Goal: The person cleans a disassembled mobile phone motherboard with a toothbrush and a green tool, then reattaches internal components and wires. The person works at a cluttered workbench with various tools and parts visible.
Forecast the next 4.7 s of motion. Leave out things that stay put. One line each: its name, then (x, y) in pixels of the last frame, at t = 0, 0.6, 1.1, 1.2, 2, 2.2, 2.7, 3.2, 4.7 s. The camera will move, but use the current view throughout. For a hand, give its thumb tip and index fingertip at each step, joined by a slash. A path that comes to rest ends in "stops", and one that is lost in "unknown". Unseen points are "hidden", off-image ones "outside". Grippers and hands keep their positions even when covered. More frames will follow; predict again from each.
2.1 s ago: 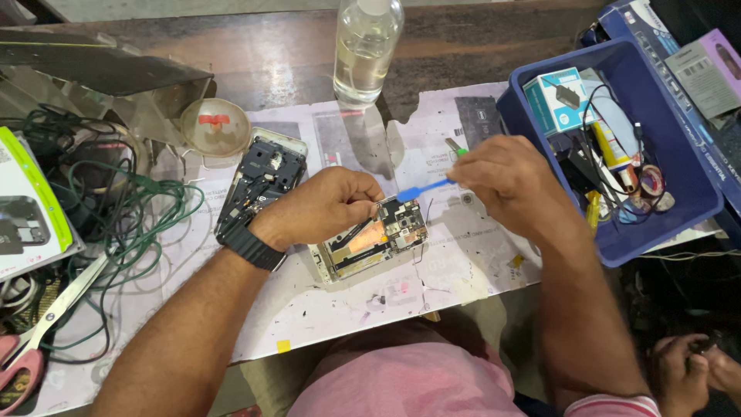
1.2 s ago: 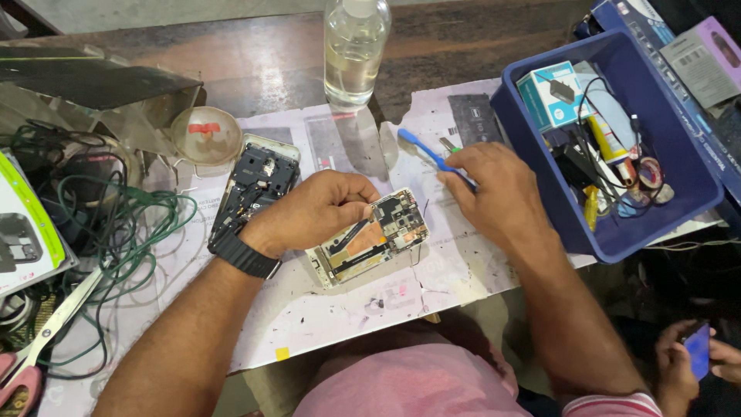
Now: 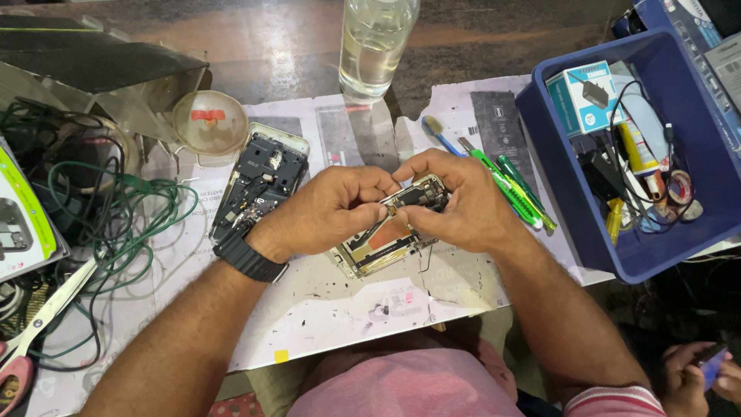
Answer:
blue toothbrush: (468, 166) (468, 166) (468, 166) (468, 166) (468, 166) (468, 166) (477, 172) (477, 161) (460, 213)
phone frame with exposed motherboard: (390, 228) (389, 229) (386, 231) (386, 231) (385, 231) (387, 230) (383, 230) (380, 237) (370, 248)
left hand: (382, 215)/(399, 208) (386, 214)/(401, 209) (386, 224)/(400, 211) (392, 220)/(398, 214) (388, 207)/(391, 213) (387, 208)/(398, 209) (383, 211)/(399, 210) (383, 215)/(400, 209) (378, 222)/(385, 226)
right hand: (408, 215)/(401, 184) (409, 211)/(401, 185) (414, 212)/(400, 184) (410, 212)/(399, 188) (407, 205)/(405, 186) (467, 164)/(474, 139) (471, 176)/(475, 161) (463, 155)/(471, 147) (457, 217)/(437, 211)

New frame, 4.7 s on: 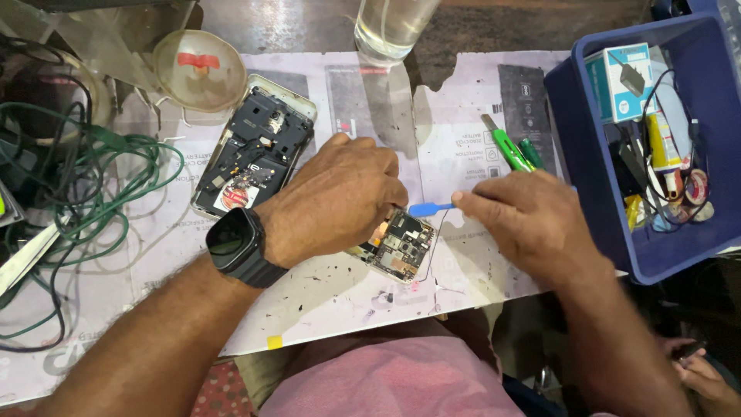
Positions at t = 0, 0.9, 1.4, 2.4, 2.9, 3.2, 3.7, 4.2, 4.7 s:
blue toothbrush: (484, 204) (481, 217) (481, 222) (520, 196) (468, 223) stops
green screwdriver: (540, 166) (540, 166) (540, 166) (540, 166) (540, 166) (555, 177) (479, 244) (464, 243) (469, 245)
left hand: (389, 206)/(396, 210) (385, 209)/(382, 209) (387, 208)/(379, 210) (381, 205)/(379, 206) (388, 212)/(387, 206) (394, 214)/(396, 201) (385, 210)/(394, 193) stops
right hand: (477, 207)/(458, 199) (467, 222)/(439, 212) (463, 228)/(439, 219) (497, 195)/(503, 172) (560, 180)/(568, 163) (554, 191)/(564, 162) (464, 249)/(489, 230) (463, 248)/(472, 235) (465, 251)/(476, 237)

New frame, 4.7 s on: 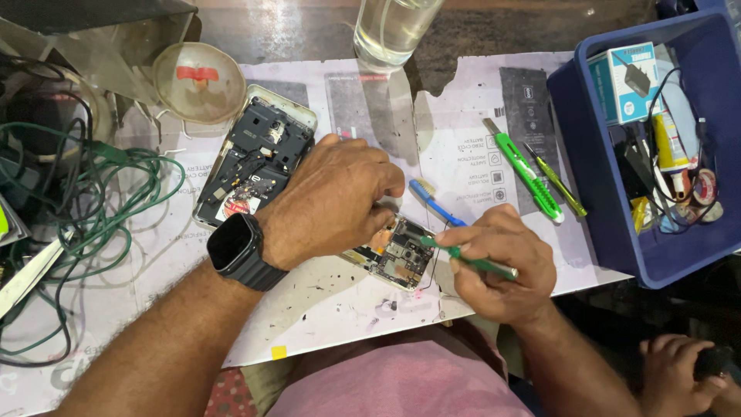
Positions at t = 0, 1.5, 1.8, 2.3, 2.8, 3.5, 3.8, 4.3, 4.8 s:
green screwdriver: (463, 254) (449, 275) (441, 277) (443, 279) (437, 277) (438, 281) (437, 282) (436, 281) (549, 173)
left hand: (386, 215)/(393, 198) (381, 210)/(389, 193) (382, 213)/(389, 193) (380, 229)/(375, 214) (375, 250)/(361, 237) (376, 238)/(360, 233) (376, 237)/(361, 230) (378, 237)/(362, 232) (375, 228)/(364, 223)
right hand: (460, 260)/(470, 247) (445, 277)/(461, 264) (438, 278)/(453, 263) (433, 279)/(451, 266) (432, 282)/(443, 268) (442, 282)/(451, 269) (443, 283)/(449, 268) (442, 286)/(449, 269) (521, 193)/(579, 124)

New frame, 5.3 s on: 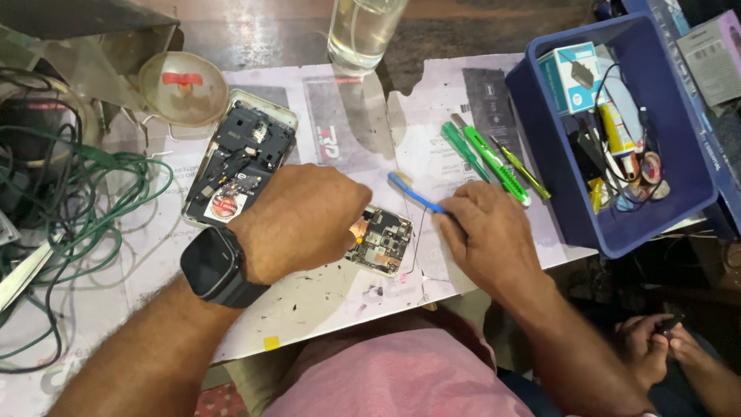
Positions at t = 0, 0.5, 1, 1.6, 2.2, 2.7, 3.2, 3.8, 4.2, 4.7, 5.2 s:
blue toothbrush: (446, 215) (443, 222) (457, 216) (453, 214) (440, 217) (443, 201) (435, 204) (437, 202) (435, 204) (459, 183) (450, 193)
left hand: (340, 230)/(344, 217) (339, 229)/(372, 212) (357, 246)/(360, 220) (348, 246)/(351, 222) (348, 245)/(349, 227) (343, 242)/(353, 222) (342, 239)/(354, 221) stops
right hand: (440, 218)/(445, 202) (437, 236)/(429, 210) (459, 229)/(449, 213) (461, 220)/(449, 208) (452, 224)/(434, 214) (456, 210)/(436, 204) (450, 210)/(429, 204) (449, 205)/(432, 205) (445, 204)/(429, 207) (469, 187)/(449, 185) (461, 192)/(445, 194)

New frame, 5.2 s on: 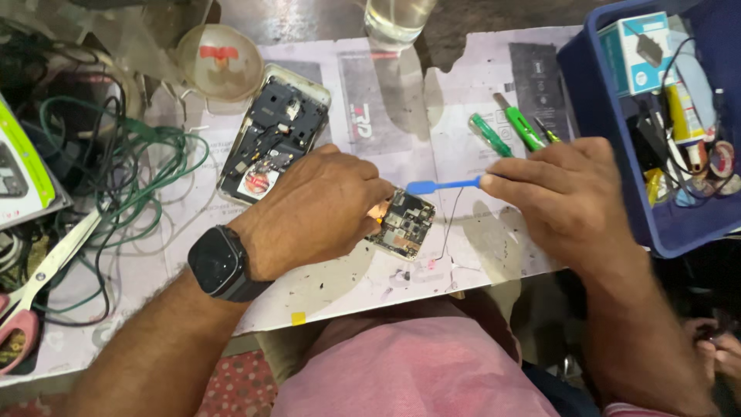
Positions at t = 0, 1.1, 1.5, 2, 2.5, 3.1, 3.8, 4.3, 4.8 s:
blue toothbrush: (491, 182) (459, 202) (457, 205) (450, 214) (472, 222) (468, 221) (463, 222) (458, 218) (460, 209)
left hand: (370, 221)/(384, 200) (371, 220)/(374, 217) (369, 219)/(375, 215) (373, 214)/(374, 209) (377, 216)/(377, 209) (376, 212)/(380, 206) (380, 207)/(378, 205) (381, 208)/(380, 202) (377, 214)/(382, 206)
right hand: (503, 181)/(485, 183) (472, 204)/(453, 208) (472, 206)/(452, 211) (463, 213)/(445, 219) (488, 232)/(473, 222) (478, 228)/(461, 225) (490, 230)/(458, 226) (484, 228)/(456, 224) (486, 219)/(458, 217)

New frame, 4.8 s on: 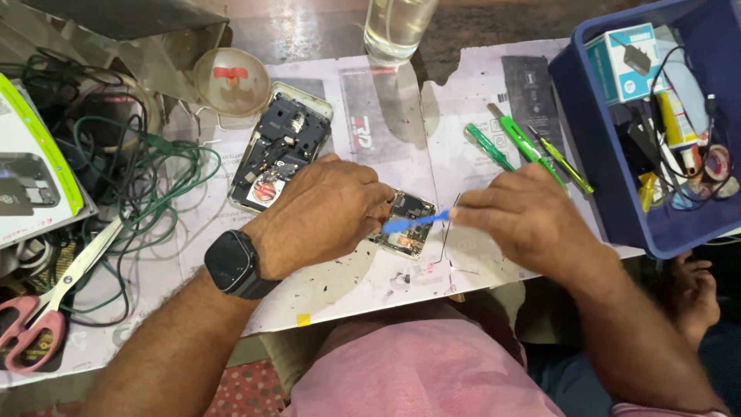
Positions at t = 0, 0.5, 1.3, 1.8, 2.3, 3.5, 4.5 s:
blue toothbrush: (460, 213) (466, 193) (467, 201) (469, 195) (471, 194) (473, 185) (467, 196)
right hand: (485, 222)/(457, 220) (486, 206)/(465, 200) (490, 207)/(467, 202) (492, 203)/(473, 199) (491, 206)/(473, 199) (492, 196)/(471, 193) (483, 204)/(465, 202)

